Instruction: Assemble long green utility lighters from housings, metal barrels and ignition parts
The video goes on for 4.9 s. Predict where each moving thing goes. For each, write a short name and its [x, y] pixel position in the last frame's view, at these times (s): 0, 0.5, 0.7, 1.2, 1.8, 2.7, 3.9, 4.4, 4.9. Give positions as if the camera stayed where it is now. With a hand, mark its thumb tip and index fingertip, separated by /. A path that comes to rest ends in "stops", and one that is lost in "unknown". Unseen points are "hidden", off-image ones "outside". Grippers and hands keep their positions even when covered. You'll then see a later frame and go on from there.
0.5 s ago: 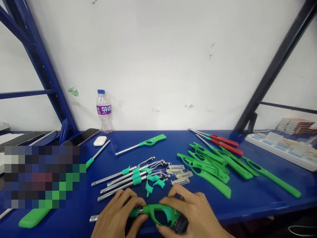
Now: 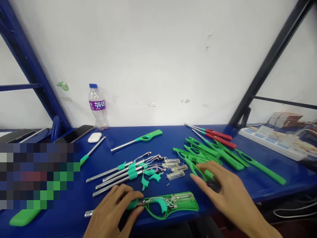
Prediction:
green utility lighter body: [171, 206] [172, 198] [172, 195] [171, 195] [168, 196] [174, 194] [177, 195] [170, 196] [168, 195]
small purple-handled screwdriver: [214, 186] [211, 178] [206, 171] [197, 197] [195, 198] [192, 193] [198, 189] [204, 208] [201, 206]
green housing cover half: [208, 175] [208, 174] [204, 167] [210, 172] stops
metal barrel with teal collar and wires: [116, 208] [110, 204] [108, 202] [109, 200] [124, 198] [124, 198] [124, 198] [138, 194] [140, 193]
teal plastic trigger: [161, 204] [161, 198] [162, 195] [161, 194] [145, 168] hidden hidden hidden hidden
clear plastic fuel tank: [182, 197] [181, 190] [180, 187] [178, 188] [180, 190] [178, 179] [182, 178] [184, 180] [184, 180]
right hand: [194, 174]/[196, 170] [195, 172]/[194, 164] [193, 165]/[193, 159] [187, 191]/[175, 189] [193, 192]/[177, 188] [196, 190]/[175, 177] [192, 179]/[179, 173] [182, 200]/[183, 199] [181, 201]/[182, 202]

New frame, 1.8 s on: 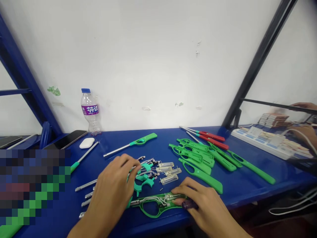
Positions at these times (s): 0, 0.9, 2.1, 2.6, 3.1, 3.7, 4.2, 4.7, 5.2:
green utility lighter body: [161, 204] [167, 202] [170, 203] [163, 204] [162, 203] [162, 202] [162, 202] [163, 202] [163, 198]
small purple-handled screwdriver: [189, 204] [186, 199] [192, 195] [197, 215] [194, 213] [194, 211] [193, 212] [192, 212] [190, 206]
metal barrel with teal collar and wires: [130, 204] [130, 204] [130, 204] [130, 204] [134, 202] [120, 188] [107, 174] [100, 170] [104, 167]
clear plastic fuel tank: [173, 197] [171, 185] [176, 184] [177, 187] stops
left hand: [138, 167]/[141, 171] [148, 185]/[165, 186] [154, 182]/[165, 175] [133, 198]/[141, 194] [122, 205]/[141, 199] [129, 199]/[147, 190] [121, 166]/[122, 162] [122, 156]/[123, 158] [130, 150]/[129, 144]
right hand: [187, 199]/[171, 195] [190, 196]/[168, 183] [186, 185]/[173, 179] [176, 208]/[177, 207] [175, 208]/[176, 209] [174, 207]/[175, 209] [174, 206]/[176, 211] [173, 205]/[175, 210] [173, 201]/[174, 206]

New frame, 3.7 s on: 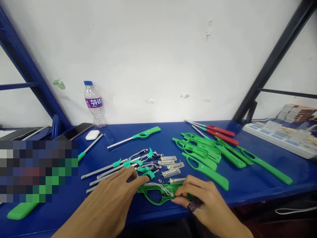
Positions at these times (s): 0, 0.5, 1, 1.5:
small purple-handled screwdriver: [194, 205] [192, 206] [192, 205] [189, 199]
metal barrel with teal collar and wires: [120, 178] [106, 165] [102, 160] [105, 158]
left hand: [129, 188]/[147, 181] [121, 157]/[122, 154] [123, 148]/[125, 149] [132, 142]/[131, 136]

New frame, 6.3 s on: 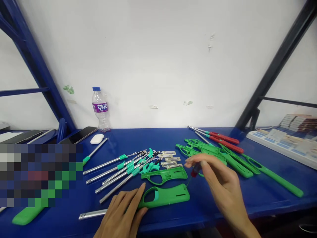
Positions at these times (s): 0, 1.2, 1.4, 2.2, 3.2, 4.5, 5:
small purple-handled screwdriver: [196, 170] [195, 169] [196, 167] [201, 169] [209, 192] [195, 179] [196, 178]
right hand: [201, 163]/[191, 164] [199, 163]/[196, 157] [200, 163]/[196, 155] [197, 168]/[198, 163] [188, 187]/[186, 191] [213, 150]/[212, 174] [220, 150]/[218, 170]

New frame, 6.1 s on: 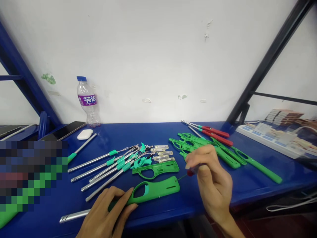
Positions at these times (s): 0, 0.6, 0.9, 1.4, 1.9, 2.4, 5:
small purple-handled screwdriver: [191, 172] [186, 176] [189, 175] [183, 175] [183, 170] [196, 186] [176, 188]
left hand: [135, 209]/[137, 191] [135, 207]/[136, 188] [134, 208]/[135, 189] [131, 205]/[133, 189] [129, 206]/[133, 188] [129, 204]/[133, 187] unknown
right hand: [198, 163]/[185, 168] [190, 174]/[182, 170] [186, 173]/[187, 171] [179, 173]/[184, 175] [183, 172]/[186, 167] [179, 175]/[176, 180] [167, 182]/[159, 183]

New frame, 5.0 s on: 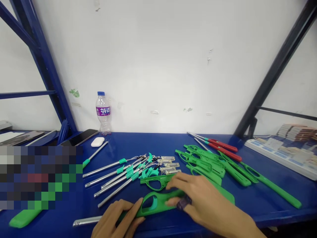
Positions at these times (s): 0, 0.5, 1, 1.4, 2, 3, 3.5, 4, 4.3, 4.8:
green utility lighter body with metal barrel: [151, 205] [152, 209] [143, 212] [147, 213] [161, 209] [157, 210] [166, 214] [173, 209] stops
small purple-handled screwdriver: [184, 202] [195, 229] [164, 231] [193, 212] [200, 175] [195, 209] [189, 215] [194, 211] [195, 210] [195, 218]
green housing cover half: hidden hidden [155, 212] [179, 195] [203, 197] [201, 186] stops
teal plastic trigger: [154, 203] [156, 208] [159, 211] [160, 213] [159, 209] [126, 165] hidden hidden hidden hidden
clear plastic fuel tank: hidden hidden hidden hidden [180, 203] [177, 202] [172, 196] [176, 190] [177, 190] [173, 195]
right hand: [175, 195]/[167, 195] [179, 213]/[174, 211] [151, 218]/[153, 207] [174, 196]/[171, 189] [193, 168]/[195, 179] [185, 202]/[175, 203] [183, 199]/[173, 194] [194, 198]/[175, 187] [193, 197]/[177, 186] [191, 200]/[174, 192]

